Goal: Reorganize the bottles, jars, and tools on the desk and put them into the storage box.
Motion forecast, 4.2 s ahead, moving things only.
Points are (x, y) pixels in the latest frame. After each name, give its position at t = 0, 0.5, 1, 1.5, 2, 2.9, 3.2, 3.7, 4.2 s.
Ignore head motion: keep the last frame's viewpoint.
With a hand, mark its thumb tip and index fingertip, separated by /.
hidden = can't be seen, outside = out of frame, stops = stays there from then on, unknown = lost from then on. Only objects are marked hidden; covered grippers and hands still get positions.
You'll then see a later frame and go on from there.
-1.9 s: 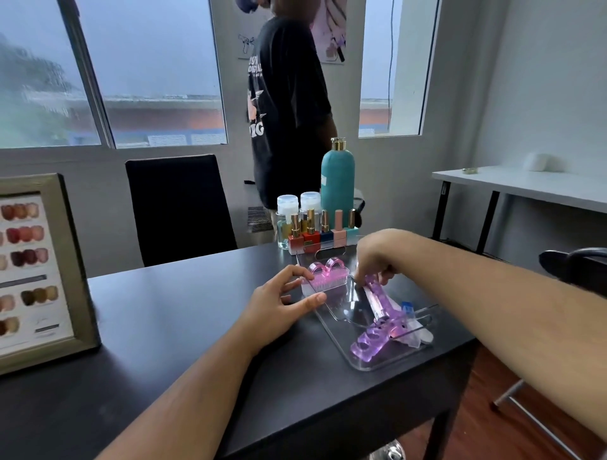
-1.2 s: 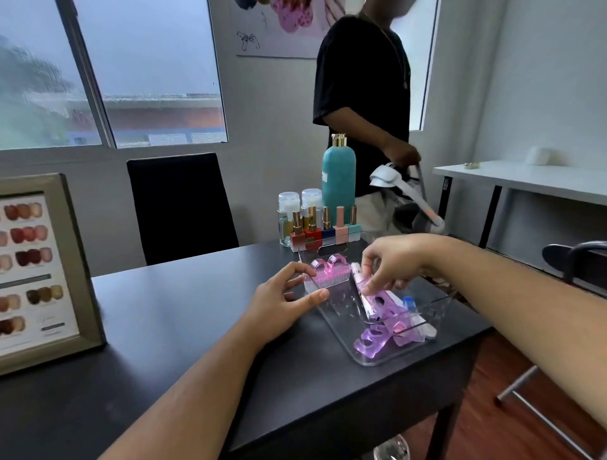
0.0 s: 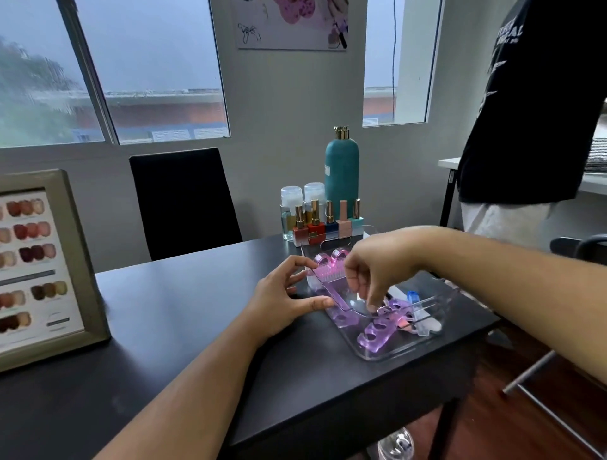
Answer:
purple toe separator: (379, 331) (375, 328) (375, 296) (364, 298) (350, 296) stops
pale pink nail drill pen: hidden hidden (394, 302) (394, 302) (394, 302) (387, 294) (382, 294) stops
right hand: (366, 310)/(356, 295) (390, 334)/(376, 316) (348, 280)/(365, 286) (357, 289)/(365, 280) (350, 306)/(346, 288) (382, 300)/(383, 285) (374, 299)/(383, 284) (400, 288)/(417, 278) (409, 297)/(412, 295)

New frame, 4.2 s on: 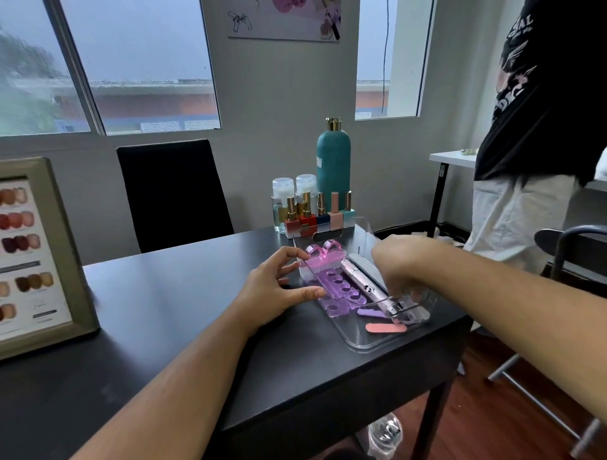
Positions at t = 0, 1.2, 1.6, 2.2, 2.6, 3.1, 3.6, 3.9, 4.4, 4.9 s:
pale pink nail drill pen: (369, 286) (369, 286) (380, 282) (360, 268) (360, 268) hidden hidden hidden hidden hidden
lavender ring-handled manicure tool: (378, 314) (378, 314) (378, 314) (378, 319) (372, 320) (367, 327) (364, 326) (360, 322) stops
small salmon-pink nail file: (386, 328) (386, 328) (386, 328) (386, 328) (386, 328) (386, 328) (386, 328) (386, 328) (384, 335) (363, 323)
right hand: (398, 286)/(401, 284) (367, 301)/(346, 276) (378, 295)/(367, 270) (382, 324)/(389, 311) (390, 319)/(389, 308) (369, 317)/(367, 304) (367, 319)/(361, 306) (363, 321)/(365, 310) (384, 336)/(376, 324) (361, 326)/(363, 319)

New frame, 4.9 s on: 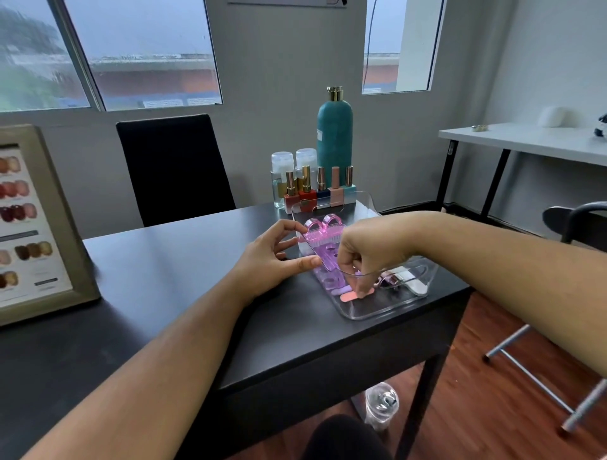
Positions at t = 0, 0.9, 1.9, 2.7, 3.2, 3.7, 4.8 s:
clear plastic storage box: (362, 266) (362, 266) (362, 266) (362, 266) (362, 266) (363, 265) (360, 227)
left hand: (325, 263)/(312, 234) (324, 262)/(312, 234) (326, 263)/(312, 234) (324, 262)/(313, 234) (325, 262)/(313, 233) (329, 268)/(314, 228) (342, 233)/(320, 203)
right hand: (355, 297)/(357, 290) (357, 296)/(357, 282) (360, 268)/(361, 247) (372, 258)/(366, 244) (365, 262)/(365, 245) (391, 232)/(402, 227) (405, 208)/(392, 209)

